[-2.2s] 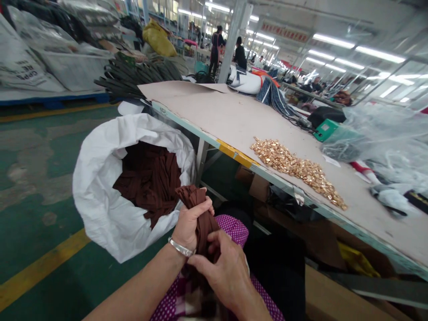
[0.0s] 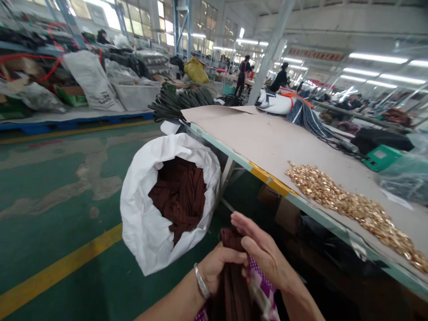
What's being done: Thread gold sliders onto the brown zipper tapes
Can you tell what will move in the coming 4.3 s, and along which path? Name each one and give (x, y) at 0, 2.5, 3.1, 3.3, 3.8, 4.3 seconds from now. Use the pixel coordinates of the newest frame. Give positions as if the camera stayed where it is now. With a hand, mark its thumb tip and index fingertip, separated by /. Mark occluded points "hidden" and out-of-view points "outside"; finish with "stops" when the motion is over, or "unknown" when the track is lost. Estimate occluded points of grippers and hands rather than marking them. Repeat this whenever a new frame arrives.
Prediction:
bundle of brown zipper tapes: (231, 276) (233, 230) (270, 250) (284, 266) (274, 284) (261, 283)
small bunch of brown zipper tapes: hidden (180, 214) (227, 236) (228, 252) (225, 270) (226, 270)
left hand: (244, 244)/(249, 258) (192, 192)/(191, 185) (237, 215)/(239, 205) (233, 210)/(242, 215) (235, 230)/(247, 225) (234, 246)/(248, 249)
right hand: (241, 237)/(233, 216) (230, 235)/(224, 233) (271, 256)/(258, 243) (285, 275)/(267, 256) (277, 286)/(257, 261) (261, 287)/(249, 262)

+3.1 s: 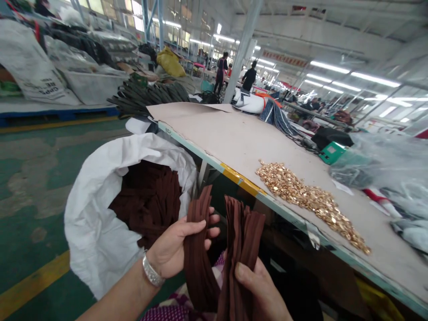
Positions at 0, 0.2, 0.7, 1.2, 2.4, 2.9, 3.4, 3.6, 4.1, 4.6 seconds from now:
bundle of brown zipper tapes: (239, 259) (253, 273) (242, 297) (231, 297) (210, 295) (207, 313) (212, 305) (213, 306) (214, 319) outside
small bunch of brown zipper tapes: (197, 250) (195, 270) (195, 288) (196, 287) hidden hidden hidden hidden hidden hidden
left hand: (208, 225)/(211, 212) (203, 220)/(213, 223) (207, 240)/(221, 231) (205, 258)/(221, 257) (212, 301)/(232, 267) (211, 297)/(228, 295) (215, 304)/(235, 282) (216, 304)/(235, 298) (218, 317)/(237, 299) (224, 296)/(229, 294)
right hand: (239, 267)/(229, 251) (252, 286)/(238, 263) (244, 300)/(228, 272) (229, 302)/(220, 273) (212, 209)/(204, 208) (214, 255)/(198, 239) (222, 232)/(217, 224) (216, 241)/(212, 246) (212, 274)/(198, 248) (215, 270)/(213, 228)

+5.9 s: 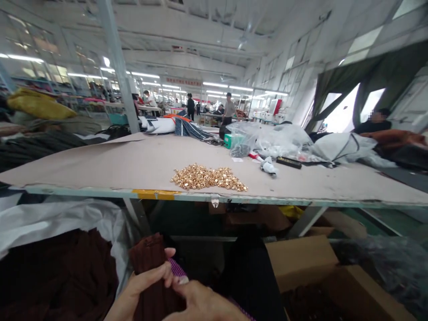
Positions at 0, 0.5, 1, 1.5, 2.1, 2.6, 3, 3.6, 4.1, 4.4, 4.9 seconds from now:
bundle of brown zipper tapes: (152, 278) (153, 299) (179, 248) (192, 207) (192, 210) (195, 215) (201, 223) (200, 226) (200, 227) (203, 224) (202, 228)
gold zipper slider: hidden hidden hidden hidden hidden (215, 189) (216, 205) (214, 206) (213, 202) (216, 204) (216, 204)
left hand: (168, 266)/(172, 254) (161, 268)/(156, 260) (192, 233)/(192, 228) (202, 200)/(202, 198) (204, 206)/(204, 206) (204, 208)/(205, 207) (210, 211)/(210, 211) (210, 215)/(210, 215) (212, 223)/(211, 221) (219, 225)/(217, 218) (212, 216)/(208, 216)

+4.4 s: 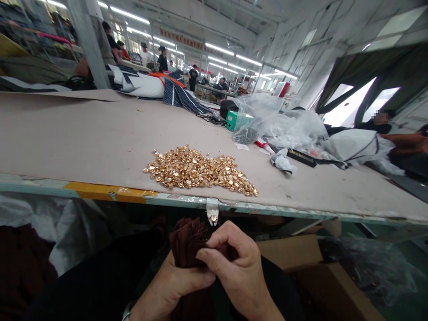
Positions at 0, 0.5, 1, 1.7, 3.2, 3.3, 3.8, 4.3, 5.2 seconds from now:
bundle of brown zipper tapes: (191, 263) (188, 265) (194, 261) (189, 253) (191, 244) (190, 244) (189, 245) (192, 242) (192, 240)
left hand: (221, 273)/(215, 247) (207, 243)/(199, 239) (212, 240)/(199, 235) (209, 226)/(196, 226) (215, 224)/(210, 235) (214, 225)/(209, 233) (210, 223)/(200, 226) (216, 222)/(206, 227) (218, 221)/(209, 226)
right hand: (202, 254)/(208, 258) (213, 241)/(213, 246) (223, 252)/(216, 254) (219, 235)/(217, 250) (215, 226)/(220, 238) stops

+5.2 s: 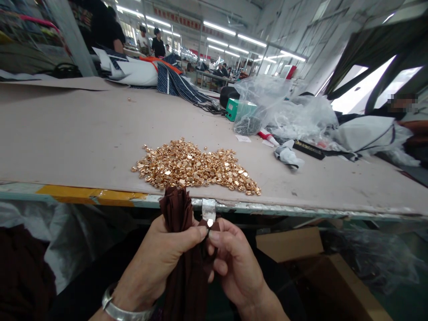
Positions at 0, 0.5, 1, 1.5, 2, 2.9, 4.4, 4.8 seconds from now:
bundle of brown zipper tapes: (183, 251) (185, 251) (184, 252) (183, 253) (182, 254) (186, 251) (176, 255) (174, 264)
left hand: (214, 229)/(203, 234) (213, 227)/(203, 235) (212, 226)/(205, 239) (208, 227)/(201, 241) (205, 232)/(193, 235) (212, 224)/(204, 238) (206, 243)/(196, 245) (200, 245)/(196, 241)
right hand: (211, 235)/(218, 245) (211, 230)/(219, 242) (212, 228)/(221, 239) (210, 230)/(219, 241) (211, 232)/(222, 242) (212, 224)/(220, 233) (203, 184)/(205, 186) (208, 204)/(210, 212)

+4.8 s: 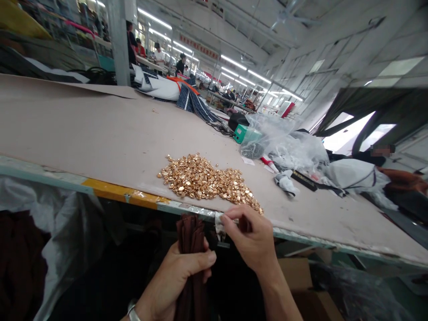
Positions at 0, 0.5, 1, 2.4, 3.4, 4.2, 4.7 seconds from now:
bundle of brown zipper tapes: (191, 266) (193, 270) (207, 274) (203, 265) (206, 258) stops
gold zipper slider: (221, 218) (221, 237) stops
left hand: (215, 251)/(210, 248) (218, 255)/(212, 253) (231, 290)/(225, 273) (220, 238)/(207, 239) (226, 233)/(216, 236) (225, 233)/(213, 236) (222, 233)/(209, 234)
right hand: (223, 216)/(225, 223) (224, 243)/(222, 248) (214, 267)/(222, 267) (229, 248)/(232, 262) (227, 236)/(231, 245) (227, 236)/(231, 249) (228, 243)/(233, 250)

